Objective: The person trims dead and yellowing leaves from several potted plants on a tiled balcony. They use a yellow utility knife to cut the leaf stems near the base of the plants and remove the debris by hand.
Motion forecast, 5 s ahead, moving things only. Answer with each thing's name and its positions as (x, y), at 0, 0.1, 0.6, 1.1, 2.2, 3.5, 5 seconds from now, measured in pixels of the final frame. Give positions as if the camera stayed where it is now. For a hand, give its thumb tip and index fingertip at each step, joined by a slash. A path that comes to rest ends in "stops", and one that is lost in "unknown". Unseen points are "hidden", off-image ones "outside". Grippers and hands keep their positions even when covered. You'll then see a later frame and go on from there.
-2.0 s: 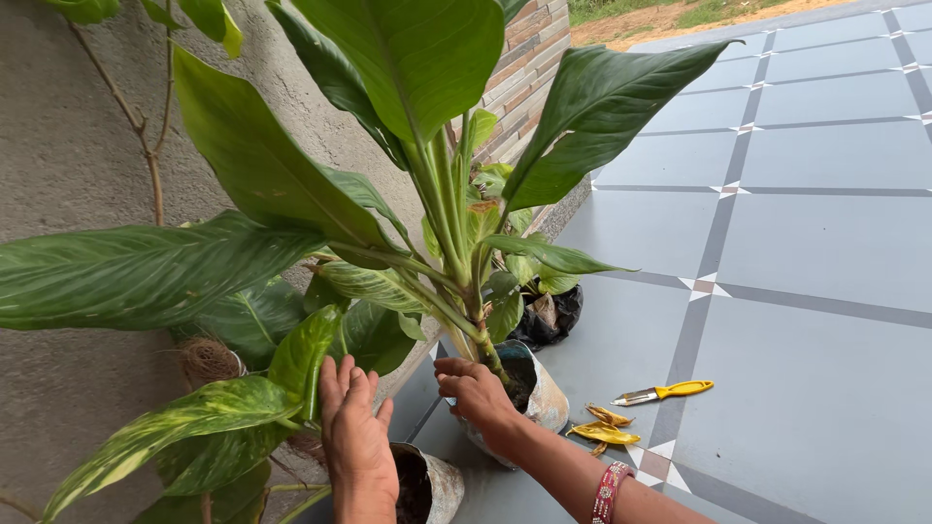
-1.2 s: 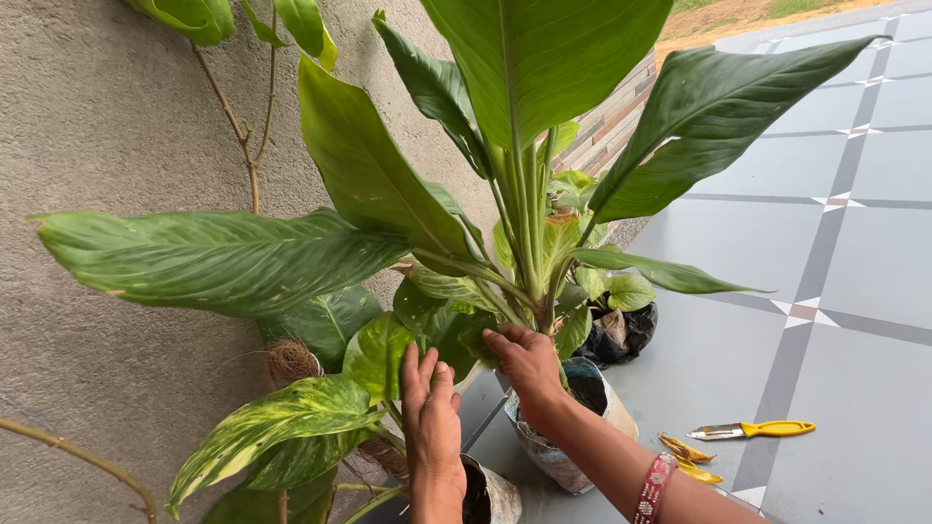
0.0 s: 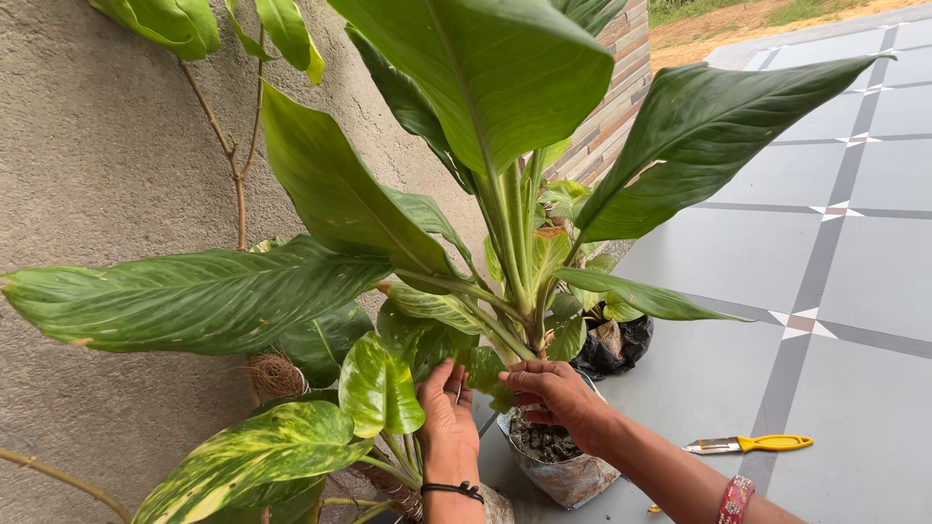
torn green leaf piece: (488, 374) (475, 371) (470, 390) (520, 353) (515, 469) hidden hidden
left hand: (448, 363)/(435, 359) (437, 367)/(429, 362) (440, 385)/(429, 372) (457, 375)/(453, 354) (457, 376)/(490, 361) (467, 392)/(474, 375) (458, 355)/(478, 332)
right hand: (508, 378)/(505, 381) (505, 366)/(499, 379) (472, 352)/(472, 345) (514, 364)/(506, 336) (526, 372)/(512, 346) (561, 350)/(543, 317) (573, 369)/(577, 350)

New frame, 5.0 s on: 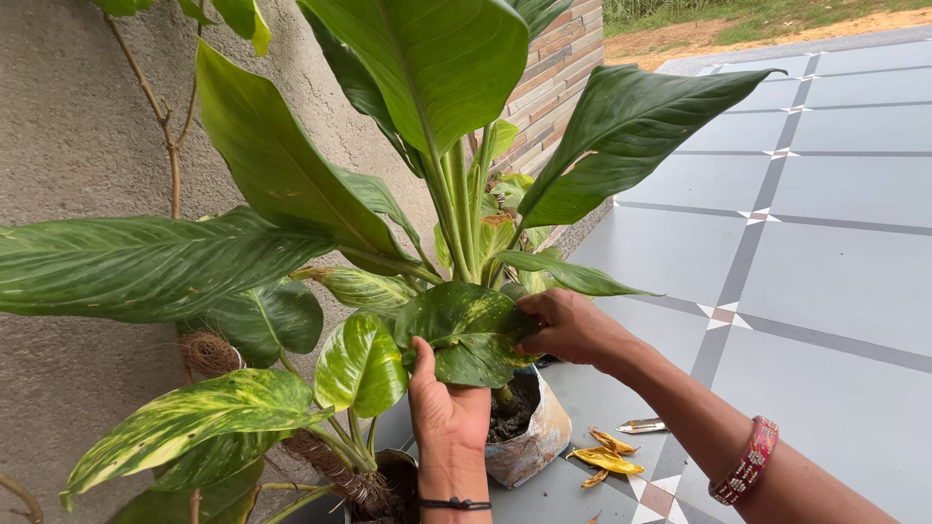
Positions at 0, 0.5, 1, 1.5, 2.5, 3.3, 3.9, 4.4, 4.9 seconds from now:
torn green leaf piece: hidden hidden hidden hidden (473, 395) (529, 399) (583, 357) (637, 419) (637, 419)
left hand: (413, 339)/(434, 317) (426, 336)/(437, 320) (426, 345)/(435, 331) (420, 346)/(431, 329) (455, 365)/(456, 357) (482, 330)/(483, 329) (485, 342)/(484, 335) (456, 326)/(458, 314) (446, 329)/(456, 317)
right hand: (524, 351)/(529, 334) (469, 316)/(486, 255) (447, 361)/(446, 302) (471, 336)/(471, 295) (499, 365)/(508, 353) (527, 365)/(525, 369) (573, 327)/(568, 317) (516, 312)/(501, 316) (479, 270)/(481, 259)

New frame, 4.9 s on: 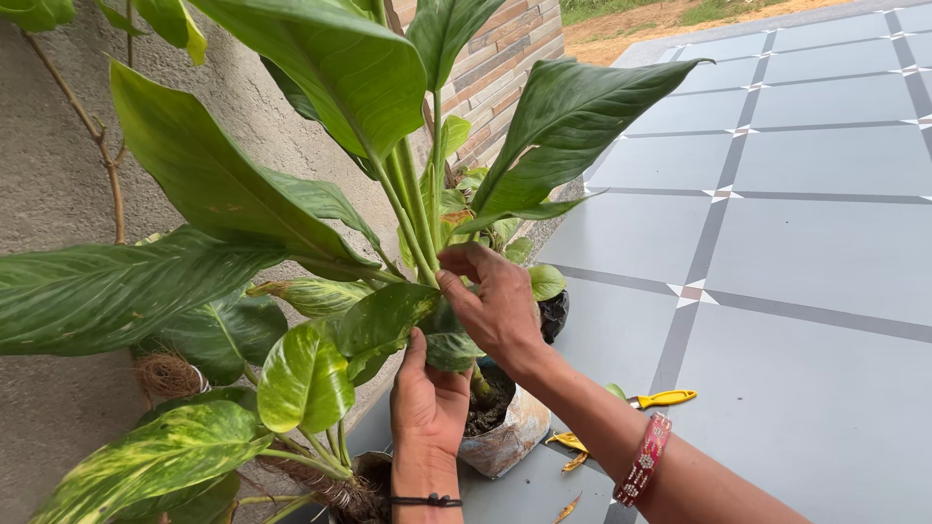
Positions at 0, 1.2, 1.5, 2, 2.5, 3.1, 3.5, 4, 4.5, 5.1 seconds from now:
left hand: (415, 334)/(426, 321) (378, 323)/(408, 301) (350, 343)/(402, 344) (347, 359)/(362, 334) (360, 324)/(381, 309) (255, 368)/(271, 327) outside (51, 488)/(126, 423) (87, 493)/(121, 445) (66, 506)/(148, 429)
right hand: (438, 273)/(442, 260) (469, 289)/(462, 292) (411, 333)/(407, 326) (318, 335)/(313, 320) (386, 315)/(385, 300) (317, 319)/(332, 321) (114, 324)/(138, 364) (42, 447)/(117, 460) (210, 324)/(140, 390) (165, 391)/(149, 399)

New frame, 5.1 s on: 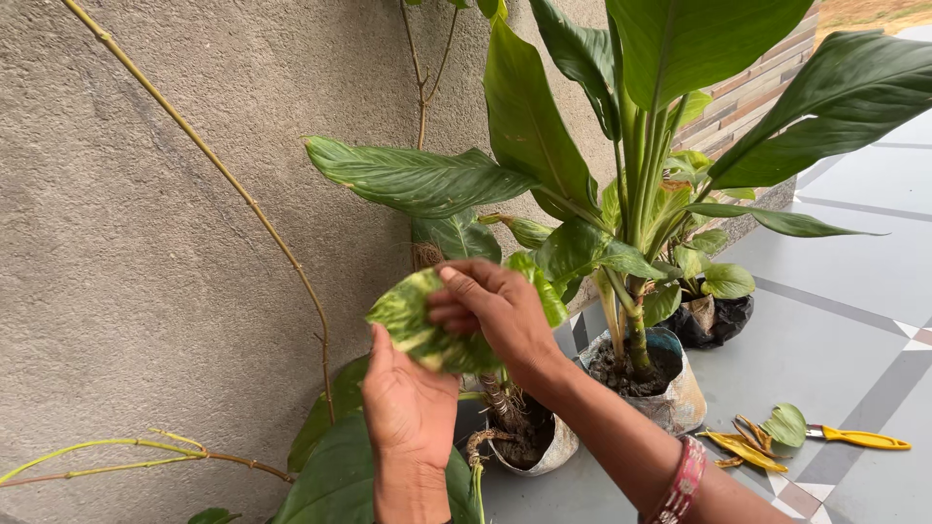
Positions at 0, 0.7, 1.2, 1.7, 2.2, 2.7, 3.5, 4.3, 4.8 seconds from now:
left hand: (373, 325)/(417, 295) (385, 332)/(412, 315) (396, 330)/(425, 320) (408, 331)/(432, 318) (408, 318)/(445, 281) (336, 330)/(427, 278) (288, 317)/(385, 257) outside outside
right hand: (448, 267)/(425, 274) (499, 236)/(455, 258) (517, 217)/(488, 230) (491, 234)/(476, 228) (420, 279)/(433, 217) (392, 369)/(383, 279) (384, 283)/(366, 224) outside outside

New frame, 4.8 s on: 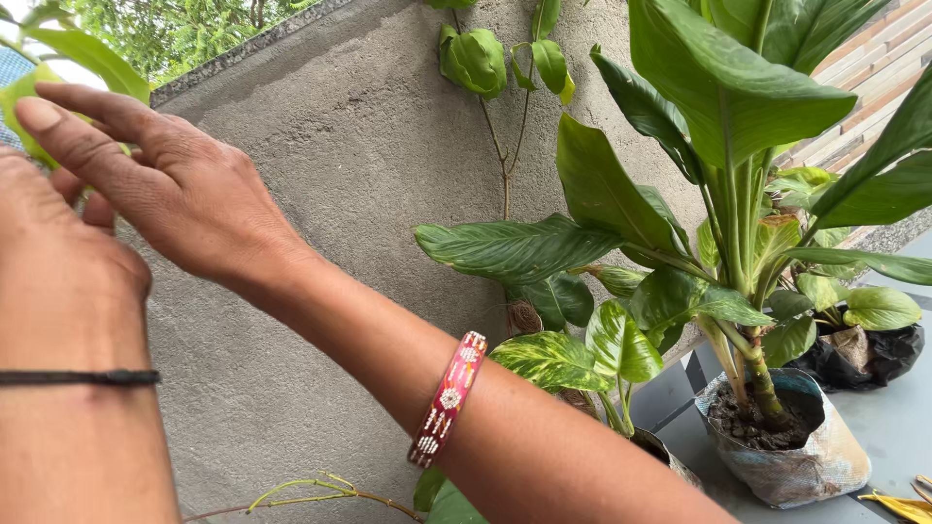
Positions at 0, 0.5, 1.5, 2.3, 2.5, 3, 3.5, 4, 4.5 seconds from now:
left hand: (4, 113)/(28, 97) (130, 56)/(104, 45) (98, 94)/(117, 84) (180, 93)/(189, 96) (259, 173)/(285, 175) (163, 403)/(177, 387) (172, 476)/(177, 452) (349, 482)/(348, 465) (373, 440)/(381, 451)
right hand: (58, 124)/(67, 117) (171, 101)/(163, 88) (195, 150)/(178, 122) (210, 140)/(242, 170) (265, 254)/(276, 250) (410, 483)/(331, 447) outside/(314, 508) (380, 448)/(373, 437) (394, 455)/(385, 434)

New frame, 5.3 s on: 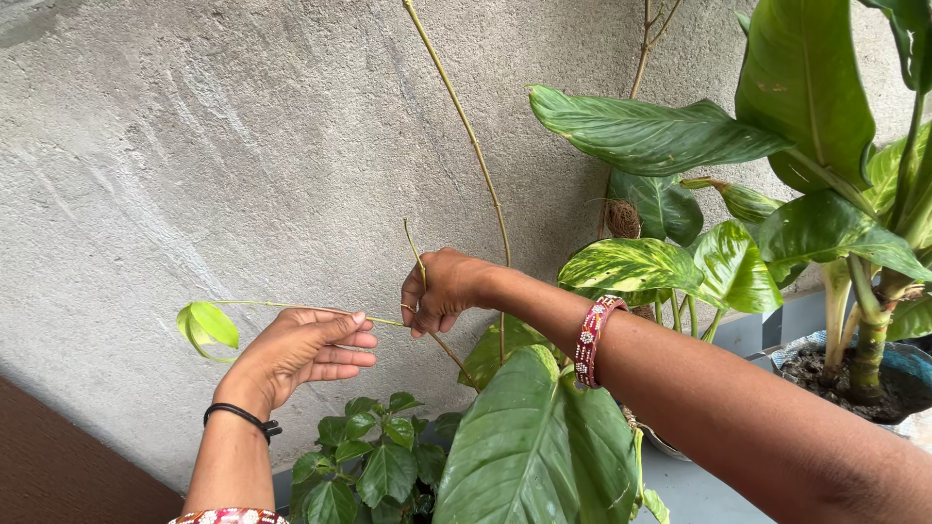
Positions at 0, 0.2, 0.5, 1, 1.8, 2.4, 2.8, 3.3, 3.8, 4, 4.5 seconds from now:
left hand: (358, 315)/(365, 326) (393, 344)/(393, 352) (464, 463)/(465, 466) (541, 373)/(558, 401) (544, 375)/(529, 382) (471, 405)/(478, 390) (501, 355)/(505, 352) (491, 324)/(501, 330) (509, 323)/(498, 302) (524, 318)/(532, 302) (671, 401)/(662, 392)
right hand: (420, 336)/(411, 323) (420, 338)/(412, 318) (442, 364)/(418, 333) (475, 327)/(457, 316) (472, 321)/(452, 315) (523, 346)/(483, 342) (528, 376)/(499, 355) (575, 333)/(549, 335) (597, 354)/(590, 354) (619, 356)/(597, 352) (685, 426)/(669, 415)

